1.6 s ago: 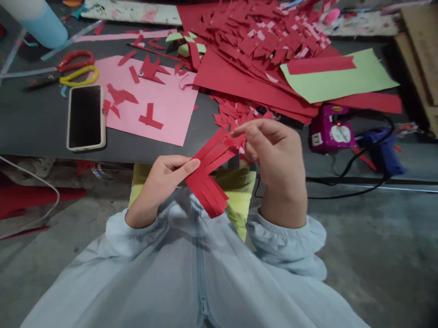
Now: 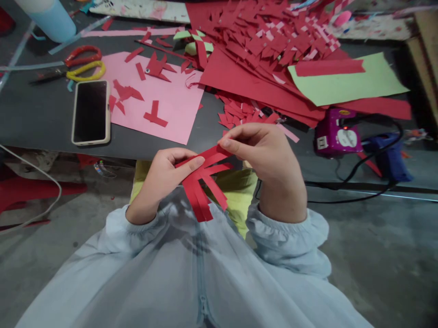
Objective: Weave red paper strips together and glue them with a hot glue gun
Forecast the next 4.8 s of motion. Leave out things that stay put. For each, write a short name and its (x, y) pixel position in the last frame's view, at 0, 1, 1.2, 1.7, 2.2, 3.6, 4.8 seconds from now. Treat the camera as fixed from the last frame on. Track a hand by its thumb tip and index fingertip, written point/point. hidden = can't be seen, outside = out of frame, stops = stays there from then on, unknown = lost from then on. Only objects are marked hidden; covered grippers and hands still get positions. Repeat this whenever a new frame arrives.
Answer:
woven red paper strips: (200, 173) (196, 168) (196, 168) (195, 164) (195, 162) (201, 154) (196, 149)
left hand: (206, 163)/(202, 165) (203, 160)/(198, 161) (203, 158)/(198, 160) (198, 153)/(193, 156) (194, 150)/(189, 153) (202, 159)/(196, 154) (206, 157)/(201, 152)
right hand: (215, 143)/(222, 145) (211, 132)/(226, 147) (213, 133)/(227, 147) (224, 122)/(234, 138) (229, 135)/(225, 158) (204, 151)/(205, 150) (205, 142)/(212, 154)

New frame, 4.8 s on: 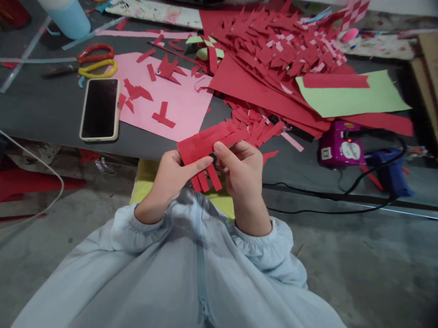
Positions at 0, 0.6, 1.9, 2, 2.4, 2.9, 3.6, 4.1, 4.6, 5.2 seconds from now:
woven red paper strips: (205, 151) (205, 151) (203, 159) (202, 159) (194, 147) stops
left hand: (215, 160)/(209, 154) (213, 161)/(210, 156) (201, 157)/(198, 153) (199, 155)/(197, 152) (185, 139)/(184, 124) (186, 163)/(192, 146) (183, 162)/(199, 140) (177, 166)/(187, 148) (191, 177)/(196, 161) (190, 174)/(195, 159)
right hand: (215, 144)/(220, 157) (217, 143)/(219, 160) (226, 143)/(230, 148) (223, 146)/(226, 151) (215, 142)/(216, 149) (210, 140)/(217, 147) (210, 140)/(217, 147) (212, 135)/(217, 134) (207, 152)/(201, 154) (216, 147)/(217, 146)

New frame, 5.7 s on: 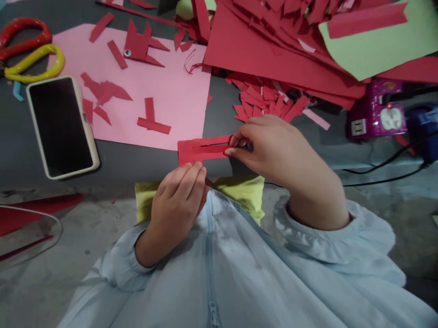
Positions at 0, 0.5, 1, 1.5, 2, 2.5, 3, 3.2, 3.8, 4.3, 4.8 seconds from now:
left hand: (204, 187)/(207, 170) (203, 188)/(206, 171) (203, 187)/(206, 171) (202, 188)/(206, 171) (202, 188)/(207, 171) (202, 188)/(207, 171) (202, 188)/(207, 171) (201, 188)/(207, 170) (204, 187)/(205, 167) (204, 190)/(205, 171) (201, 190)/(202, 182)
right hand: (229, 148)/(233, 150) (220, 148)/(222, 145) (220, 143)/(222, 142) (228, 161)/(230, 157) (229, 154)/(233, 155) (230, 155)/(232, 160) (223, 157)/(225, 153) (220, 151)/(224, 151) (226, 149)/(228, 150) (229, 149)/(229, 149) (230, 146)/(214, 140)

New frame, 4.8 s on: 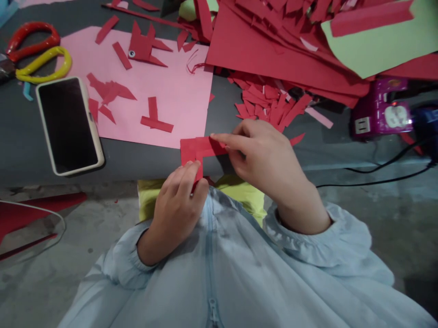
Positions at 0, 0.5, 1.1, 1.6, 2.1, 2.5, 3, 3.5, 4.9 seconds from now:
left hand: (203, 187)/(204, 180) (201, 189)/(203, 181) (182, 192)/(185, 191) (184, 191)/(190, 187) (191, 190)/(195, 192) (194, 188)/(199, 181) (194, 184)/(203, 177) (198, 187)/(202, 188) (209, 199)/(208, 195)
right hand: (232, 144)/(216, 138) (231, 151)/(203, 145) (228, 156)/(203, 145) (227, 153)/(204, 144) (230, 153)/(203, 144) (226, 154)/(205, 143) stops

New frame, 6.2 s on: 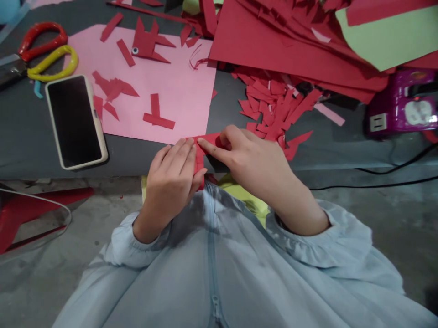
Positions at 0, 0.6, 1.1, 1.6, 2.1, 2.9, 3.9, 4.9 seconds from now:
left hand: (202, 171)/(200, 147) (199, 166)/(200, 143) (201, 166)/(201, 142) (202, 166)/(210, 142) (207, 166)/(210, 144) (208, 169)/(209, 144) (207, 168)/(208, 145) (207, 169)/(203, 146)
right hand: (223, 154)/(203, 141) (225, 157)/(204, 151) (222, 154)/(217, 149) (235, 149)/(220, 135) (231, 139)/(234, 133) (232, 137)/(236, 135) (225, 135)/(228, 132) (211, 138)/(214, 132)

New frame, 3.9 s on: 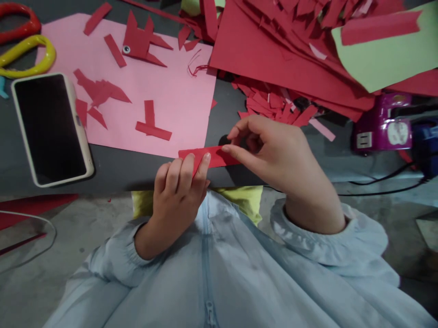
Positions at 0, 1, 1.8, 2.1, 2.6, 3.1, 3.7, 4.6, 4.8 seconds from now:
left hand: (206, 182)/(208, 159) (206, 184)/(203, 159) (209, 184)/(196, 158) (213, 183)/(199, 156) (217, 182)/(208, 154) (215, 186)/(210, 156) (218, 186)/(210, 155) (214, 192)/(201, 156) (205, 191)/(202, 160)
right hand: (226, 149)/(229, 145) (211, 151)/(214, 145) (214, 148)/(215, 144) (225, 146)/(231, 142) (236, 145)/(237, 141) (235, 151)/(234, 155) (230, 150)/(239, 160) (234, 170)/(224, 165) (233, 173)/(221, 164)

